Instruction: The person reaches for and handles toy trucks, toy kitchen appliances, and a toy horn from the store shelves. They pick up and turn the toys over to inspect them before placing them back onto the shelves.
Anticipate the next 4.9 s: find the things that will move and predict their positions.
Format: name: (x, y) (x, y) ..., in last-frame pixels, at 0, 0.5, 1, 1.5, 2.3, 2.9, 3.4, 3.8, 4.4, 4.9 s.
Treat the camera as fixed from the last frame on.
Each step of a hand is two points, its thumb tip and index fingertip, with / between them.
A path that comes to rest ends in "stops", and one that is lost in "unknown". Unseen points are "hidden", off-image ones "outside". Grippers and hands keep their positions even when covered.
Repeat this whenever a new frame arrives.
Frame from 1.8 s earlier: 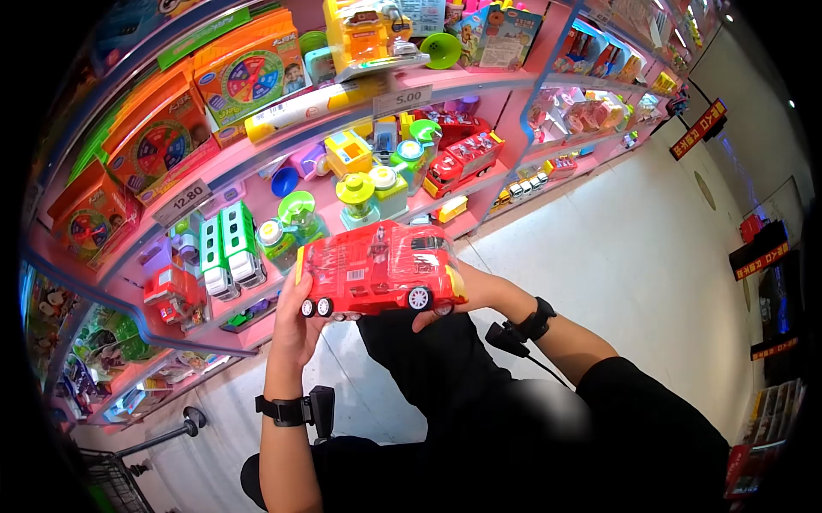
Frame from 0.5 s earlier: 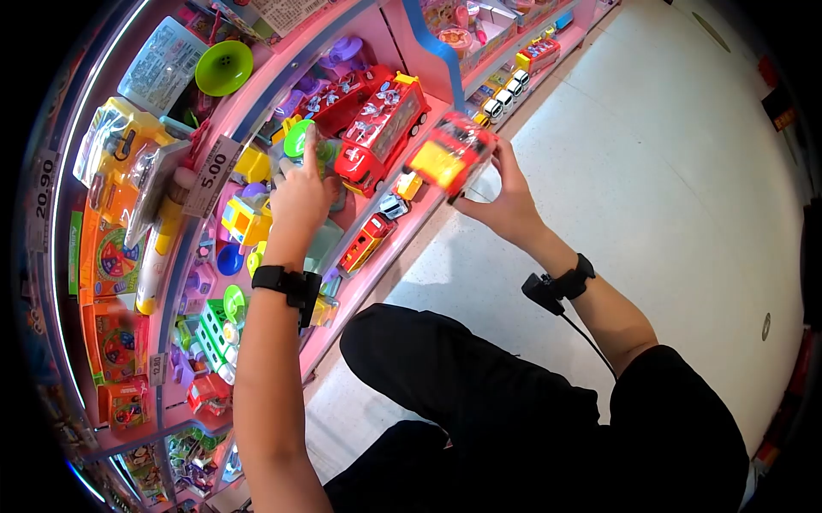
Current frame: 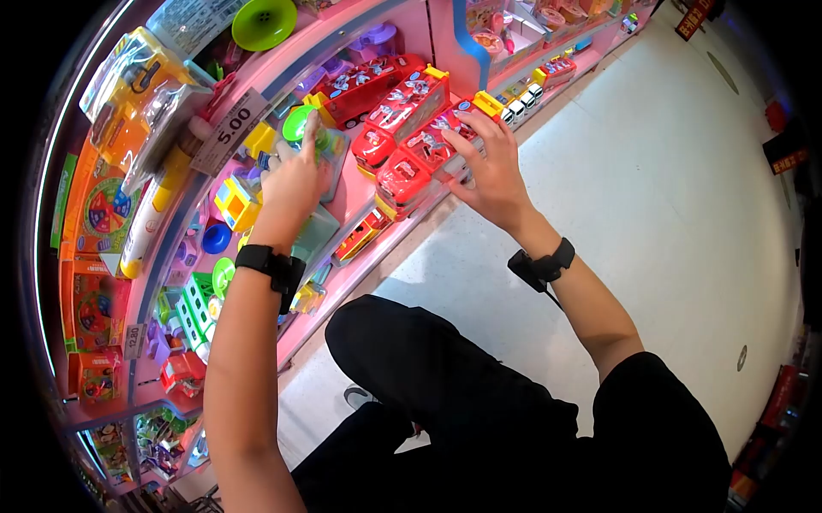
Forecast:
red toy truck with yellow spoiler: (434, 156) (471, 158) (479, 154) (429, 131) (411, 118) (417, 123) (397, 132) (399, 116) (402, 115) (396, 122)
red toy truck with yellow spoiler: (401, 118) (414, 104) (416, 103) (403, 90) (388, 98) stops
red toy truck with yellow spoiler: (363, 87) (363, 87) (363, 87) (363, 87) (363, 87) (363, 87) (363, 87) (363, 87) (349, 79) (340, 81)
left hand: (321, 168)/(312, 114) (396, 142)/(379, 98) (396, 147)/(387, 94) (364, 126)/(361, 96) (380, 155)/(364, 115) (392, 234)/(389, 211) (399, 264)/(390, 237) (383, 161)/(352, 115) (399, 150)/(382, 97) (401, 152)/(381, 98)
right hand: (453, 176)/(444, 133) (484, 184)/(489, 138) (493, 179)/(503, 130) (451, 155)/(448, 106) (427, 139)/(406, 100) (472, 128)/(474, 89) (434, 130)/(453, 79) (435, 126)/(451, 82) (368, 78)/(360, 60) (344, 86)/(356, 58)

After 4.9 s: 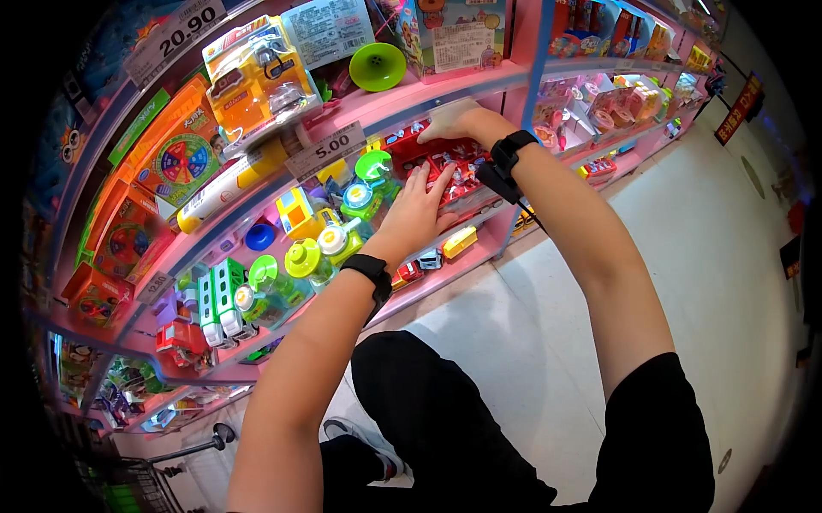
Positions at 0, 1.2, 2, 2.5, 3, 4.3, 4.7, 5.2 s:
red toy truck with yellow spoiler: (456, 190) (464, 187) (458, 195) (461, 195) (465, 197) (475, 185) (446, 200) (446, 200)
red toy truck with yellow spoiler: (417, 139) (437, 139) (403, 137) (403, 135) stops
teal toy juicer with green lid: (369, 186) (369, 186) (369, 186) (369, 186) (369, 186) (369, 186) (374, 187) (349, 184)
left hand: (453, 216)/(450, 165) (458, 215)/(417, 149) (457, 213)/(427, 166) (458, 216)/(437, 168) (453, 224)/(442, 169) (463, 213)/(444, 166) (387, 185)/(361, 159) (348, 166)/(317, 170)
right hand: (420, 145)/(435, 122) (435, 108)/(449, 106) (426, 153)/(420, 120) (423, 139)/(423, 124) (430, 138)/(432, 123) (441, 136)/(430, 113) (427, 138)/(411, 110) (420, 140)/(407, 114)

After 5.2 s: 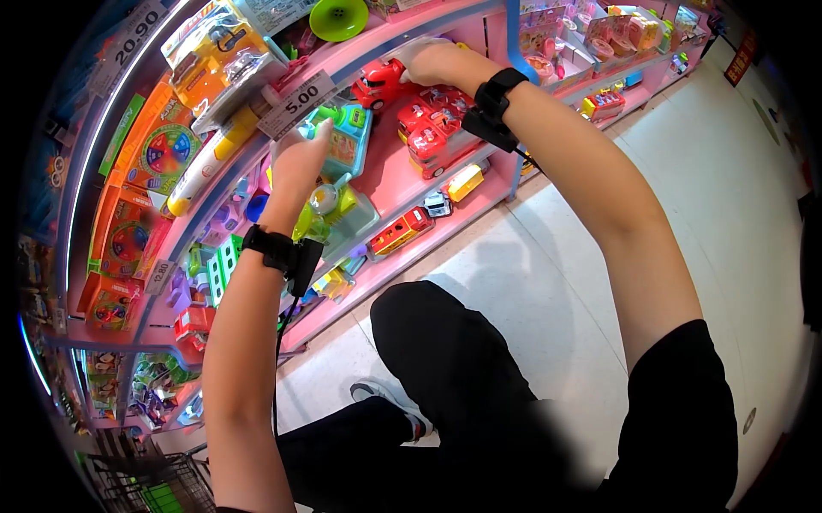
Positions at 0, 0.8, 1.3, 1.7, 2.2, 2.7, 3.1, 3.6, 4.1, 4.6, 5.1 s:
red toy truck with yellow spoiler: (396, 80) (401, 101) (406, 87) stops
teal toy juicer with green lid: (337, 139) (331, 125) (354, 115) (361, 139) (391, 218) (382, 223) (367, 224) (355, 238) (351, 256) (335, 254) (295, 273)
teal toy juicer with green lid: (265, 257) (265, 257) (265, 257) (265, 257) (272, 255) (264, 268) (263, 271) (269, 264) (260, 268) (250, 269) (250, 269)
left hand: (329, 120)/(301, 130) (337, 136)/(311, 133) (353, 140)/(325, 111) (291, 241)/(254, 207) (276, 265)/(249, 234) (252, 271)/(229, 246) (244, 276)/(231, 259) (252, 275)/(229, 247) (234, 281)/(227, 258) (255, 289)/(253, 273) (282, 306)/(259, 269)
right hand: (404, 82)/(386, 60) (397, 112)/(375, 93) (370, 132)/(364, 92) (383, 160)/(360, 104) (395, 221)/(405, 182) (382, 203)/(392, 181) (366, 200)/(374, 186) (354, 209)/(359, 200) (348, 265)/(355, 216) (337, 248)/(340, 210) (288, 298)/(290, 230)

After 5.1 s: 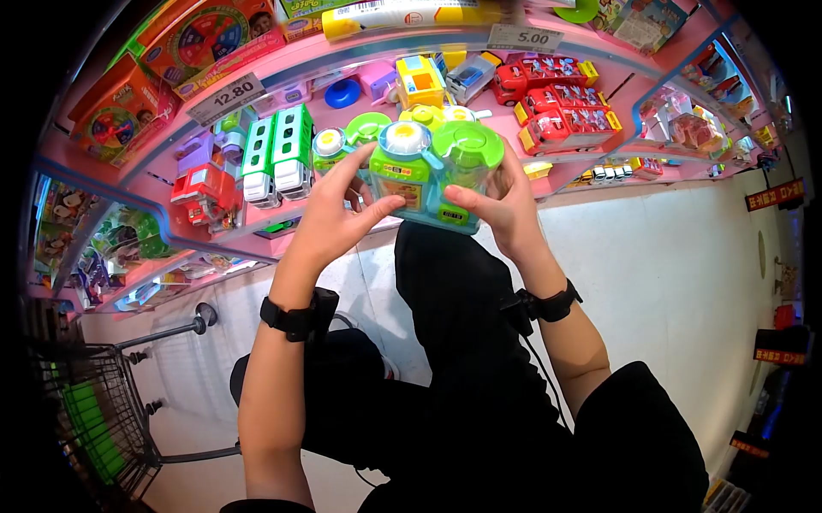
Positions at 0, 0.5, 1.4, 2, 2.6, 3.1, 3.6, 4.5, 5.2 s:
teal toy juicer with green lid: (432, 173) (446, 170) (329, 128) (377, 154) (530, 165) (530, 123) (505, 118) (473, 115) (473, 115)
teal toy juicer with green lid: (351, 141) (351, 141) (348, 167) (347, 151) (357, 152) (361, 150) (362, 149) (355, 153) (345, 154)
left hand: (395, 201)/(376, 149) (386, 208)/(378, 168) (328, 172)/(305, 148) (329, 173)/(302, 143) (346, 153)/(327, 116) (360, 162)/(347, 122) (370, 165)/(357, 122) (360, 170)/(340, 130) (387, 167)/(385, 119)
right hand: (445, 196)/(464, 132) (485, 163)/(489, 131) (377, 74)/(372, 83) (419, 99)/(415, 95) (544, 163)/(562, 126) (537, 125)/(562, 99) (510, 118)/(531, 96) (447, 86)/(407, 60) (434, 80)/(402, 63)

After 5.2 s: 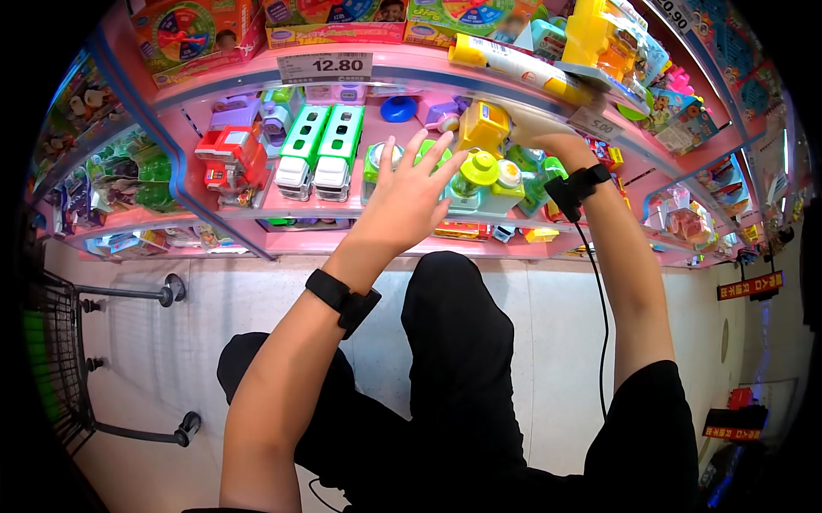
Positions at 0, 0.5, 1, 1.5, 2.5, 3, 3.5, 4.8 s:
yellow boxy toy appliance: (485, 127) (464, 121) (472, 126) (471, 117) (414, 110) (398, 111) (390, 110) (384, 113)
left hand: (445, 198)/(461, 154) (462, 200)/(483, 157) (460, 202)/(483, 157) (463, 202)/(486, 156) (448, 197)/(458, 155) (398, 193)/(396, 147) (398, 195)/(392, 149) (437, 193)/(437, 147)
right hand: (499, 131)/(477, 105) (493, 111)/(489, 93) (501, 127)/(499, 109) (528, 119)/(520, 110) (418, 107)/(450, 110) (414, 98)/(433, 99) (387, 113)/(427, 120) (527, 156)/(525, 139)

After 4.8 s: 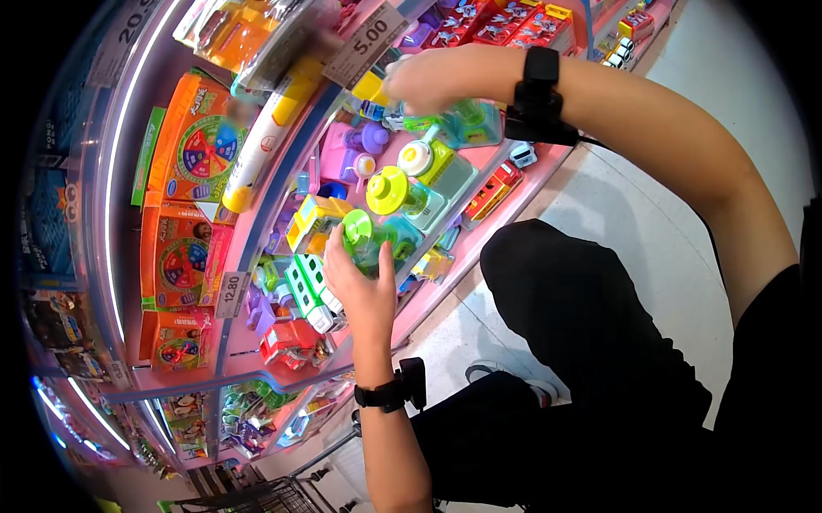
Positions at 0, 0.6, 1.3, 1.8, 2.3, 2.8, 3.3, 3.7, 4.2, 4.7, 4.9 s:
pink and purple toy juicer: (353, 151) (350, 161) (354, 161) (344, 182) (351, 175) (353, 174) (356, 173) (358, 173) (365, 163) (371, 148) (362, 141)
left hand: (385, 246)/(340, 227) (401, 254)/(340, 225) (401, 254)/(340, 224) stops
right hand: (412, 118)/(398, 106) (385, 149)/(358, 143) (351, 162)/(335, 147) (325, 202)/(311, 185) (329, 199)/(319, 178) (331, 204)/(325, 178) (340, 206)/(336, 178) (324, 200)/(324, 171) (308, 189)/(312, 159) (349, 153)/(341, 121) (333, 138)/(313, 114)

